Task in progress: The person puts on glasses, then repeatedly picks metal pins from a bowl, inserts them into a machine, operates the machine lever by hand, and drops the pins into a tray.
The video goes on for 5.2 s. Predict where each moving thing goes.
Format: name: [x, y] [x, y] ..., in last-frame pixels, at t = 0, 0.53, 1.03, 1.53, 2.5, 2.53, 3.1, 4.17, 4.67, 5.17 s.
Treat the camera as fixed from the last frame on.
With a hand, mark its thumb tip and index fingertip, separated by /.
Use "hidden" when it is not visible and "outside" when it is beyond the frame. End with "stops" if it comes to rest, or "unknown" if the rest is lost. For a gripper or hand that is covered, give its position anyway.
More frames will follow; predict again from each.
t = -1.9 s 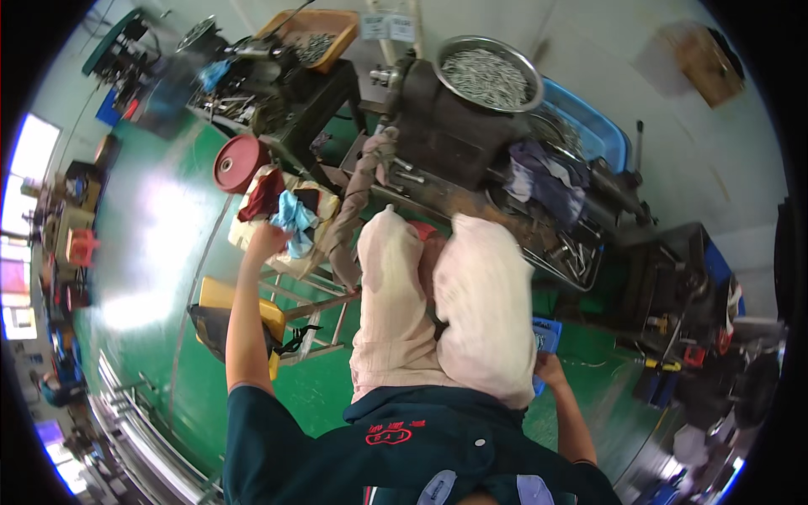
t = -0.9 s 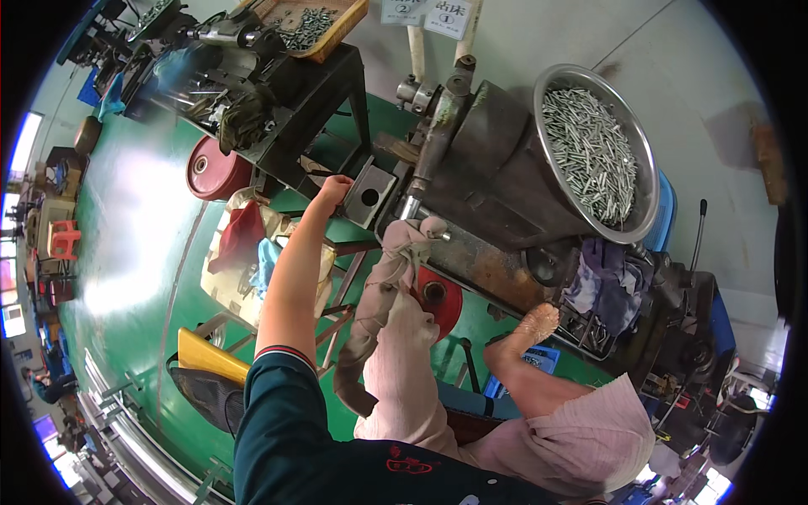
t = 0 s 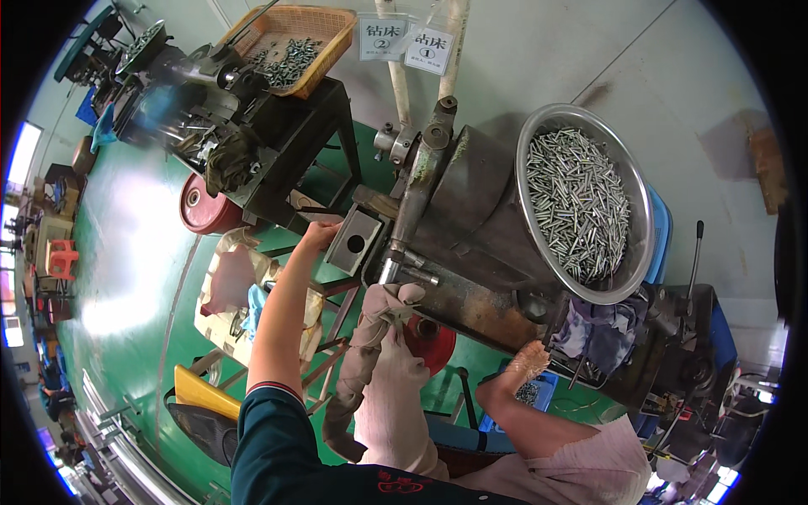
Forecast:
yellow-topped stool: [208, 398] [208, 398] [208, 398] [208, 398] [208, 398] [208, 398] [231, 386] [258, 422] [248, 455] [248, 455]
left hand: [346, 223]/[340, 233] [340, 227]/[338, 235] [331, 239]/[334, 237] [337, 230]/[332, 234] [254, 366]/[256, 362] [262, 381]/[265, 377] [254, 441]/[258, 429] [334, 484]/[328, 478] [371, 491]/[365, 477] [445, 456]/[431, 416]
right hand: [530, 347]/[545, 353] [511, 354]/[539, 351] [530, 348]/[543, 353] [517, 350]/[537, 351] [456, 409]/[463, 400] [456, 410]/[462, 401] [484, 408]/[489, 398] [527, 431]/[532, 425] [534, 422]/[523, 424] [532, 422]/[503, 432]

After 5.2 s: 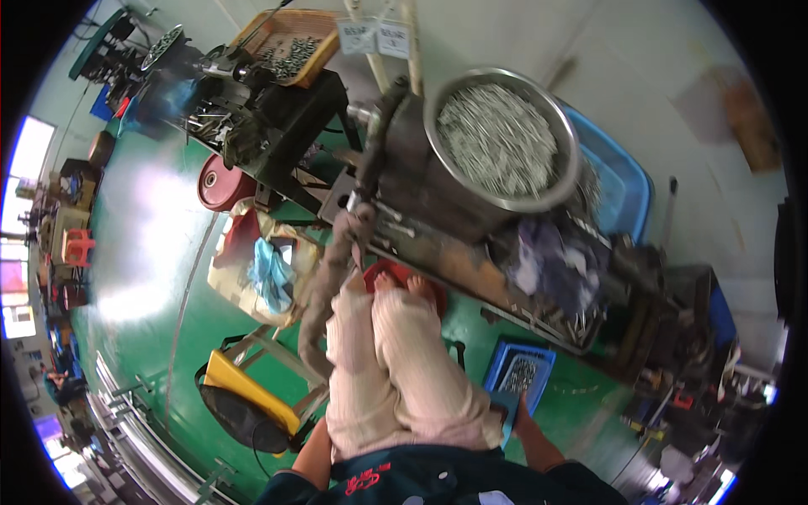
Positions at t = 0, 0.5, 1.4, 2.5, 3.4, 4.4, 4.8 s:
cloth-wrapped lever: [324, 288] [324, 288] [324, 288] [333, 258] [331, 258] [325, 283] [325, 283]
left hand: [402, 362]/[397, 332] [379, 362]/[376, 349] [338, 297]/[311, 276] [333, 274]/[314, 274] [330, 278]/[311, 272] [320, 357]/[323, 362] [384, 387]/[380, 369]
right hand: [523, 390]/[494, 398] [526, 372]/[506, 376] [557, 185]/[558, 183] [516, 113]/[522, 102] [513, 128]/[518, 109] [509, 130]/[512, 119] [503, 127]/[508, 119]

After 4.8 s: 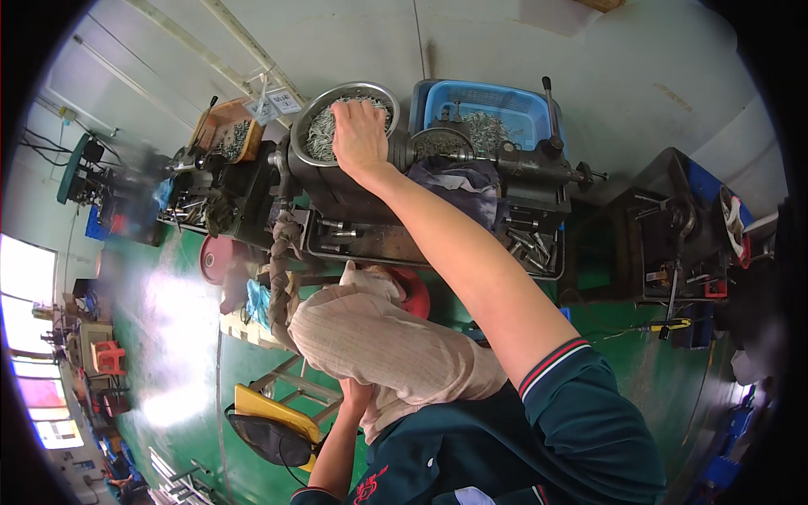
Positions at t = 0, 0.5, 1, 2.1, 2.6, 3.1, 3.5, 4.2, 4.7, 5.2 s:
black-framed glasses: hidden hidden hidden hidden [254, 319] [254, 319] [244, 316] [365, 263] [437, 298] [449, 311]
purple and white rag: [460, 186] [460, 186] [443, 196] [426, 203] [454, 203] stops
left hand: [371, 370]/[363, 355] [376, 396]/[377, 386] [380, 391]/[376, 376] [350, 399]/[354, 394] [256, 336]/[258, 339] [243, 318]/[243, 314] [233, 318]/[234, 321] [358, 287]/[354, 284] [375, 304]/[376, 281] [391, 330]/[402, 316]
right hand: [339, 122]/[338, 115] [348, 120]/[345, 108] [443, 184]/[440, 169] [438, 222]/[431, 186] [502, 192]/[496, 173] [532, 218]/[524, 199] [521, 229]/[514, 212] [392, 288]/[391, 266] [468, 303]/[470, 294] [486, 331]/[476, 314]

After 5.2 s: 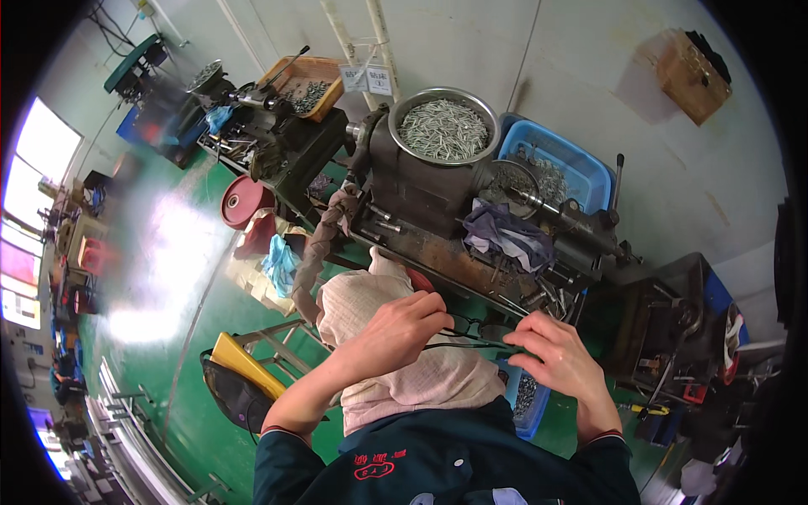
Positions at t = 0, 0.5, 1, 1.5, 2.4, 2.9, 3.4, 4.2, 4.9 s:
black-framed glasses: [477, 332] [464, 361] [477, 376] [506, 439] hidden hidden hidden hidden hidden
small metal pin: hidden hidden hidden hidden hidden hidden hidden [448, 132] [516, 138]
left hand: [431, 332]/[448, 322] [415, 351]/[425, 348] [362, 378]/[358, 379] [322, 433]/[331, 484] unknown
right hand: [516, 360]/[515, 341] [521, 396]/[505, 385] [566, 383]/[592, 373] [624, 430]/[650, 444] unknown

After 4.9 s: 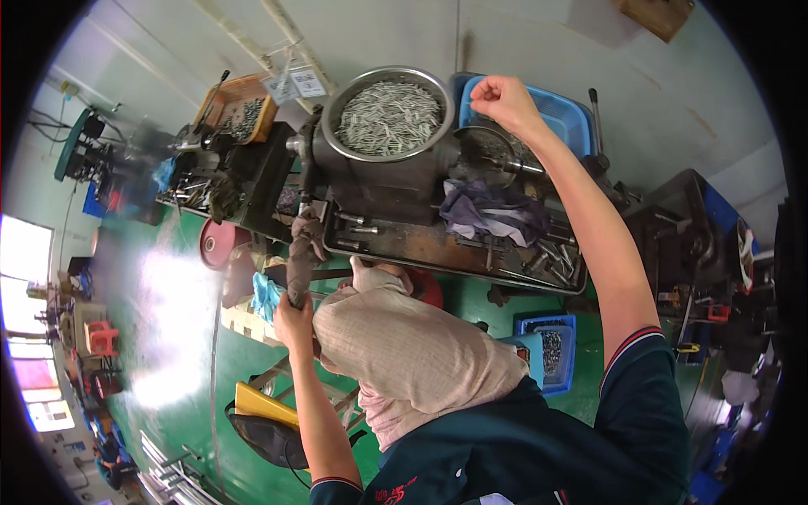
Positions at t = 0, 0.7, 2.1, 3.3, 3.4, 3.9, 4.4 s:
cloth-wrapped lever: [298, 273] [296, 275] [297, 275] [266, 270] [264, 271] [256, 267] [255, 269]
metal lever with black grip: [596, 117] [596, 117] [596, 117] [596, 117] [596, 117] [618, 137] [636, 188]
small metal pin: [471, 102] [456, 132] [458, 132] hidden hidden hidden hidden
left hand: [307, 294]/[294, 300] [305, 297]/[292, 300] [305, 297]/[293, 304] [269, 293]/[256, 288] [267, 292]/[255, 289] [257, 282]/[248, 281] [258, 282]/[248, 282]
right hand: [472, 106]/[473, 100] [467, 152]/[468, 144] [466, 157]/[470, 151] [478, 139]/[477, 138] [501, 122]/[499, 120] [609, 123]/[617, 124] [651, 197]/[658, 205]

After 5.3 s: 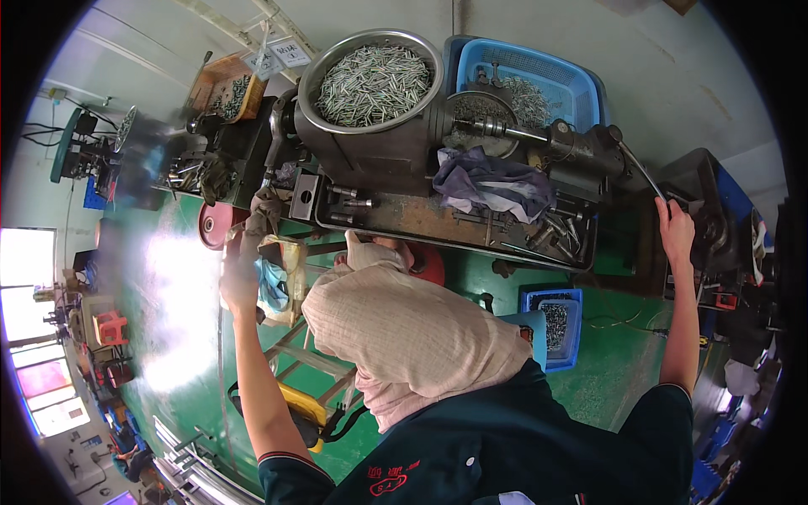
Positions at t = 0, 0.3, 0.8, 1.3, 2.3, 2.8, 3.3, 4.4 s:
cloth-wrapped lever: [250, 244] [249, 245] [250, 243] [250, 244] [252, 244] [273, 247] [293, 253] [289, 251]
metal lever with black grip: [645, 175] [645, 174] [643, 174] [643, 174] [602, 81] stops
small metal pin: hidden hidden hidden hidden [453, 97] [457, 120] [461, 121] hidden
left hand: [251, 263]/[241, 261] [251, 265]/[240, 261] [250, 264]/[239, 260] [250, 262]/[240, 259] [253, 268]/[243, 270] [275, 280]/[263, 280] [302, 281]/[287, 284] [299, 280]/[285, 285]
right hand: [660, 198]/[669, 214] [659, 199]/[669, 215] [658, 199]/[669, 216] [658, 200]/[668, 216] [464, 123]/[463, 117] [467, 127]/[466, 121] [467, 124]/[467, 119] [514, 169]/[514, 162]

